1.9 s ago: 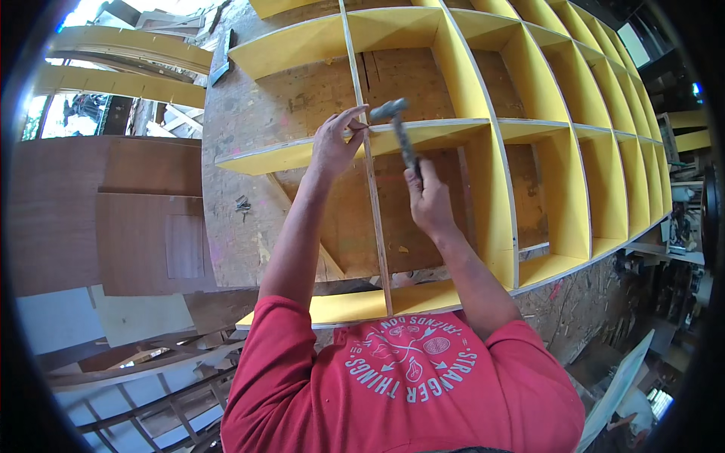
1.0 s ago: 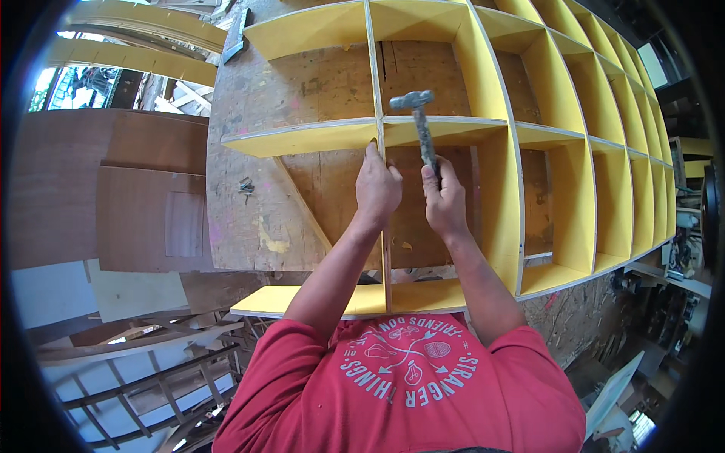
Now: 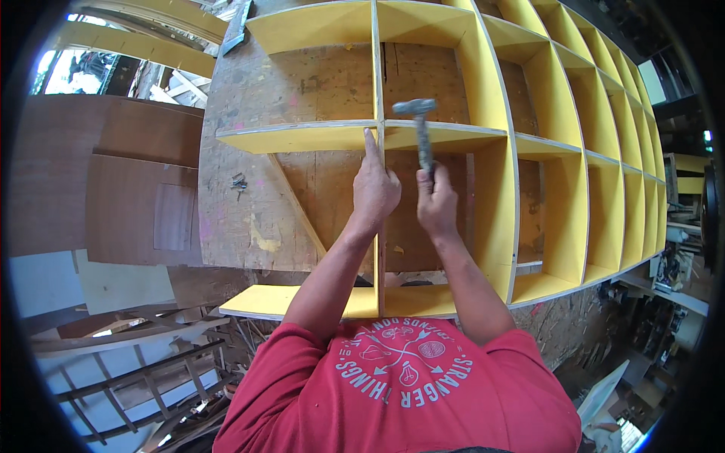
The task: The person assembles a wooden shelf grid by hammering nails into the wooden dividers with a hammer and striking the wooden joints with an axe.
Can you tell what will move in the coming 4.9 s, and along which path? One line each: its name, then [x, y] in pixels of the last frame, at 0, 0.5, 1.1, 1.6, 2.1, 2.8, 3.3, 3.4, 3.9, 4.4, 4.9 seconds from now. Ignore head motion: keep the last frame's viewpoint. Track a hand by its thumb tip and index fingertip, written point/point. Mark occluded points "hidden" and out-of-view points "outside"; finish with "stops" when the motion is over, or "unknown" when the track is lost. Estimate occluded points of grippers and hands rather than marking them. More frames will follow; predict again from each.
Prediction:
small ball-peen hammer: [423, 138] [436, 138] [402, 139] [421, 130] [425, 114] [416, 124] [448, 135] [452, 151] [437, 174] [438, 193] [464, 217]
left hand: [386, 169]/[360, 130] [387, 169]/[363, 128] [387, 168]/[363, 127] [390, 170]/[365, 129] [390, 168]/[367, 128] [390, 169]/[365, 128] [392, 163]/[373, 116] [395, 165]/[376, 116] [243, 191]/[243, 189] [252, 193]/[249, 190] [271, 174]/[281, 162]
right hand: [424, 170]/[427, 166] [423, 174]/[428, 167] [407, 176]/[413, 166] [426, 164]/[434, 149] [432, 156]/[439, 123] [434, 166]/[434, 136] [451, 170]/[459, 143] [454, 183]/[462, 159] [429, 206]/[442, 191] [421, 225]/[438, 212] [444, 247]/[456, 238]

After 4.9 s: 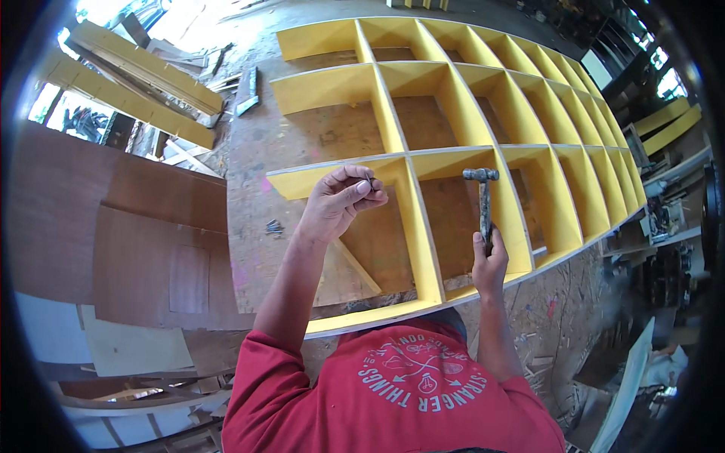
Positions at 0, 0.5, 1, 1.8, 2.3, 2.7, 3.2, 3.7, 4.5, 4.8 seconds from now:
small ball-peen hammer: [485, 207] [535, 176] [521, 150] [503, 158] [505, 158] [472, 197] [463, 192] [361, 251] [304, 257] [275, 247]
metal nail: [372, 183] [448, 216] hidden hidden hidden hidden hidden hidden hidden hidden
left hand: [358, 184]/[365, 174] [448, 220]/[446, 210] [533, 227]/[529, 223] [528, 231]/[527, 228] [528, 230]/[527, 228] [535, 223]/[537, 213] [490, 277]/[491, 275] [327, 294]/[321, 290] [241, 207]/[243, 205] [259, 138]/[251, 126]
right hand: [478, 232]/[483, 227] [541, 203]/[542, 193] [539, 170]/[538, 154] [522, 182]/[519, 166] [523, 181]/[522, 166] [500, 198]/[487, 189] [487, 224]/[484, 204] [384, 282]/[381, 259] [304, 276]/[305, 265] [274, 264]/[278, 260]

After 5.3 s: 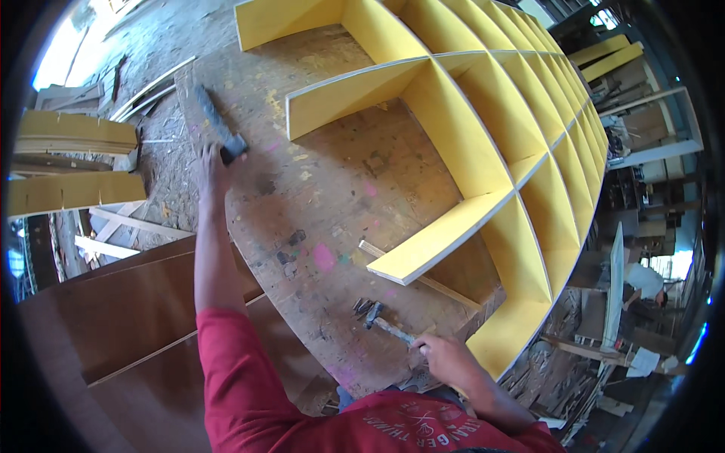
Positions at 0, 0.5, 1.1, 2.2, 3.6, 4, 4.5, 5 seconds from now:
small ball-peen hammer: [394, 331] [404, 315] stops
axe with dark handle: [220, 127] [384, 390] [586, 384] [593, 188] [604, 144] [582, 150] [581, 150] [598, 150]
left hand: [242, 159]/[224, 148] [351, 411]/[326, 379] [560, 387]/[555, 378] [535, 183]/[527, 182] [532, 195]/[527, 193] stops
right hand: [423, 352]/[417, 346] [437, 325]/[443, 298] [556, 344]/[569, 337] [577, 201]/[572, 200] [580, 155]/[571, 146] [563, 159]/[557, 154] [561, 158]/[554, 150] [574, 159]/[570, 155]

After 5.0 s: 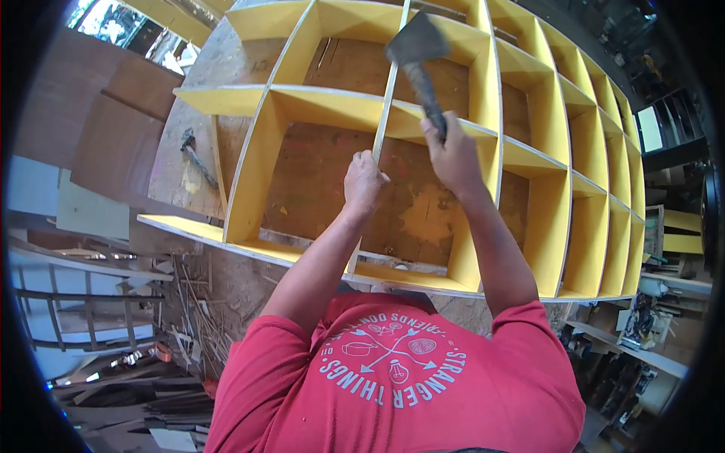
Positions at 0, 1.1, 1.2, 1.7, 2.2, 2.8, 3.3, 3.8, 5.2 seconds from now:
axe with dark handle: [421, 75] [416, 123] [404, 121] [408, 125] [408, 119] [401, 105] [401, 89] [402, 97] [426, 226]
left hand: [374, 171]/[369, 164] [385, 168]/[382, 160] [380, 173]/[377, 165] [382, 173]/[378, 162] [381, 174]/[376, 162] [375, 170]/[373, 162] [376, 164]/[372, 156] [374, 175]/[371, 164] [202, 164]/[197, 171]
right hand: [425, 123]/[438, 128] [426, 161]/[440, 164] [423, 158]/[437, 159] [415, 165]/[426, 170] [425, 151]/[436, 152] [417, 144]/[429, 146] [418, 131]/[432, 131] [418, 132]/[430, 131] [415, 209]/[428, 204]

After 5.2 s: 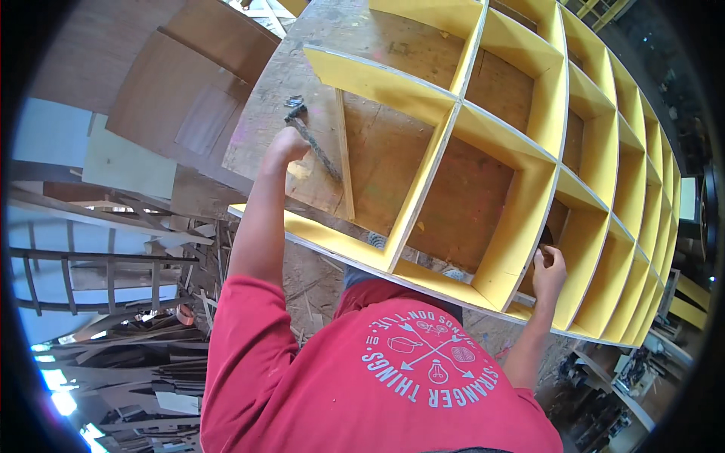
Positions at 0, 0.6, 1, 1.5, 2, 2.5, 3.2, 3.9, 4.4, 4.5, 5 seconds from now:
small ball-peen hammer: [314, 144] [300, 119] [490, 175] [594, 242] [582, 230] [583, 199] [582, 199] [576, 193] [604, 217] [561, 195] [586, 198]
left hand: [312, 146]/[300, 152] [304, 111]/[300, 126] [492, 207]/[495, 204] [544, 155]/[544, 151] [549, 151]/[547, 144] [548, 157]/[556, 145] [546, 158]/[557, 141] [528, 199]/[525, 183] stops
right hand: [540, 254]/[547, 251] [530, 246]/[537, 243] [474, 257]/[471, 230] [578, 270]/[567, 276] [566, 255]/[556, 259] [568, 223]/[562, 226] [565, 226]/[561, 230] [561, 224]/[557, 230] [579, 233]/[575, 234] [550, 225]/[549, 228] [561, 224]/[560, 226]

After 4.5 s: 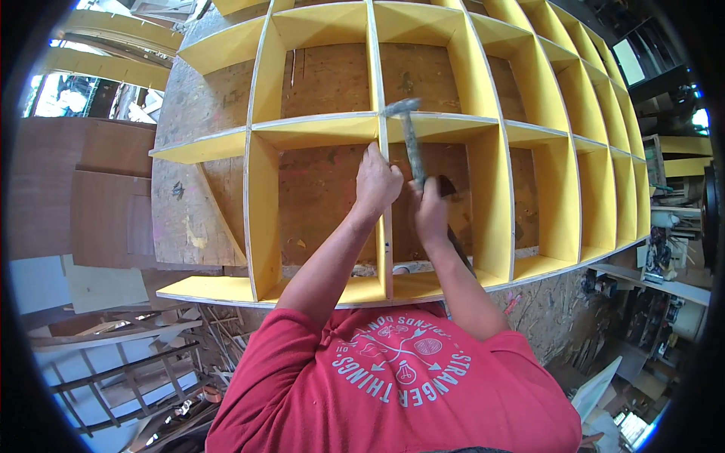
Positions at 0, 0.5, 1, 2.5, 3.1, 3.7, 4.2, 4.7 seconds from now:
small ball-peen hammer: [411, 143] [441, 127] [412, 132] [325, 184] [343, 194] [349, 181] [435, 203] [461, 190]
left hand: [391, 166]/[379, 150] [389, 168]/[377, 149] [392, 166]/[379, 150] [190, 197]/[188, 192] [197, 195]/[198, 191] [289, 233]/[293, 228] [427, 275]/[433, 266] [413, 258]/[416, 254]
right hand: [419, 180]/[425, 182] [424, 174]/[432, 174] [433, 171]/[437, 151] [321, 232]/[329, 226] [330, 241]/[339, 235] [324, 242]/[332, 236] [429, 263]/[431, 262] [475, 216]/[477, 205]

